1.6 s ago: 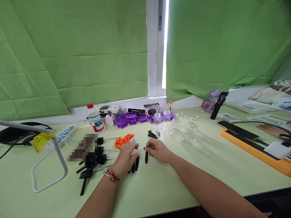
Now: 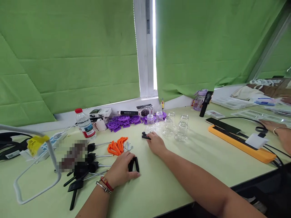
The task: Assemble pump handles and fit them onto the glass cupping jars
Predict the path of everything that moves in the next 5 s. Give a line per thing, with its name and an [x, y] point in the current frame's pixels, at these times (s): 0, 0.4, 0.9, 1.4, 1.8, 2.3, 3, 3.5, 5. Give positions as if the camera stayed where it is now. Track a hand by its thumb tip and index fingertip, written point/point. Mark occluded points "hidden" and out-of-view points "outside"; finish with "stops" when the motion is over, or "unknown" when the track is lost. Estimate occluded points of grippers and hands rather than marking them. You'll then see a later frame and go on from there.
black plastic handle piece: [145, 137] [146, 137] [146, 139] [142, 142] [135, 155] [136, 153] [141, 154] stops
left hand: [140, 175]/[137, 160] [140, 176]/[137, 160] [139, 176]/[137, 161] [136, 158]/[133, 145] [138, 156]/[138, 159] [139, 155]/[138, 145] [144, 156]/[147, 154] [144, 156]/[147, 153] [142, 156]/[142, 147]
right hand: [148, 140]/[146, 137] [149, 141]/[144, 139] [150, 142]/[146, 141] [145, 145]/[143, 143] [139, 161]/[139, 158] [141, 153]/[141, 152] [147, 134]/[147, 134] [147, 134]/[146, 134] [150, 140]/[147, 141]

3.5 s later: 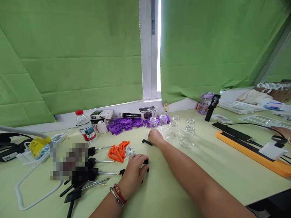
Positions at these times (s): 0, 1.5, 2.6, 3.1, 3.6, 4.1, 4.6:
black plastic handle piece: [145, 162] [144, 163] [143, 165] [143, 164] [143, 166] [141, 167] [143, 175]
small metal spring: hidden hidden [160, 143] [161, 145] [163, 148] stops
left hand: [148, 164]/[151, 161] [145, 164]/[145, 154] [145, 165]/[145, 156] [145, 166]/[146, 156] [147, 167]/[147, 155] [146, 166]/[145, 155] [153, 185]/[151, 163]
right hand: [150, 139]/[149, 138] [154, 145]/[151, 146] [163, 144]/[160, 143] [151, 150]/[145, 144] [147, 160]/[144, 157] [144, 166]/[146, 165] [145, 165]/[147, 165]

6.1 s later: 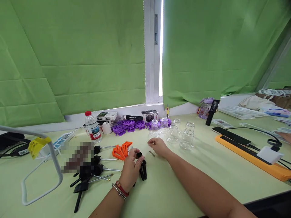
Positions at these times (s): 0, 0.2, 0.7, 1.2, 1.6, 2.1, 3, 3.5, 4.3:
black plastic handle piece: [139, 156] [146, 161] [147, 163] [147, 164] stops
small metal spring: [152, 154] [152, 154] [150, 154] [149, 154] [148, 154] [145, 159] [144, 157] [144, 157] [152, 153]
left hand: [143, 156]/[141, 153] [150, 163]/[149, 160] [150, 166]/[150, 164] [150, 168]/[150, 163] [153, 169]/[151, 168] [153, 168]/[148, 172] [153, 170]/[149, 172] [153, 170]/[148, 173] [152, 169]/[147, 174]
right hand: [149, 144]/[147, 145] [151, 141]/[148, 139] [150, 142]/[147, 143] [151, 142]/[148, 141] [147, 155]/[147, 150] [147, 164]/[145, 156] [147, 160]/[142, 158] [148, 159]/[144, 160] [154, 156]/[149, 153]

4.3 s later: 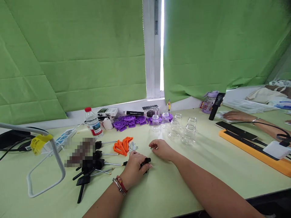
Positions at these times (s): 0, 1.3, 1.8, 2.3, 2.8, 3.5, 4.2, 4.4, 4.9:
left hand: [152, 164]/[147, 168] [152, 164]/[148, 168] [152, 163]/[147, 168] [149, 181]/[147, 156] [150, 174]/[147, 158] [150, 175]/[147, 159] [150, 173]/[148, 157] [150, 173]/[148, 156] [153, 174]/[150, 157]
right hand: [154, 151]/[149, 148] [148, 162]/[146, 159] [149, 163]/[147, 159] [149, 157]/[149, 156] [149, 155]/[147, 155] [145, 159]/[149, 158] [143, 156]/[148, 155] [144, 153]/[147, 153] [146, 148]/[147, 152]

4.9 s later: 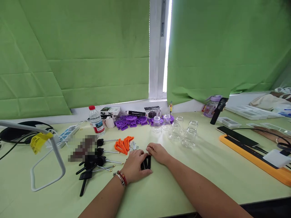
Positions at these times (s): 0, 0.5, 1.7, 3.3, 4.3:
black pump grip with metal rod: [101, 142] [101, 142] [101, 142] hidden [106, 137]
left hand: [152, 173]/[150, 156] [153, 175]/[149, 158] [153, 165]/[151, 153] unknown
right hand: [147, 148]/[148, 152] [147, 146]/[148, 151] [148, 145]/[148, 151] [148, 145]/[147, 150] [121, 150]/[126, 149]

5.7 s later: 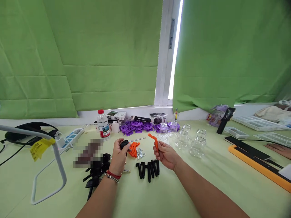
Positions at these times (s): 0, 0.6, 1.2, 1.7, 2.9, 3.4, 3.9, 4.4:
black pump grip with metal rod: [125, 144] [135, 149] [140, 154] [142, 156] [128, 148] [128, 147] [135, 150] [151, 162]
orange pump lever: [155, 140] [158, 143] [148, 148] [146, 152] [130, 143] [130, 142] [137, 144] [154, 157]
small metal pin: hidden hidden hidden hidden [140, 153] [139, 154] [157, 142] [158, 152]
left hand: [129, 143]/[124, 140] [142, 149]/[138, 144] [148, 157]/[144, 147] [148, 157]/[145, 144] [127, 141]/[128, 140] [126, 141]/[128, 140] [133, 142]/[137, 141] [149, 152]/[156, 153]
right hand: [156, 141]/[156, 144] [161, 140]/[158, 145] [154, 149]/[153, 152] [152, 154]/[151, 154] [142, 156]/[143, 156] [141, 158]/[141, 156] [160, 141]/[160, 142] [160, 145]/[160, 145]

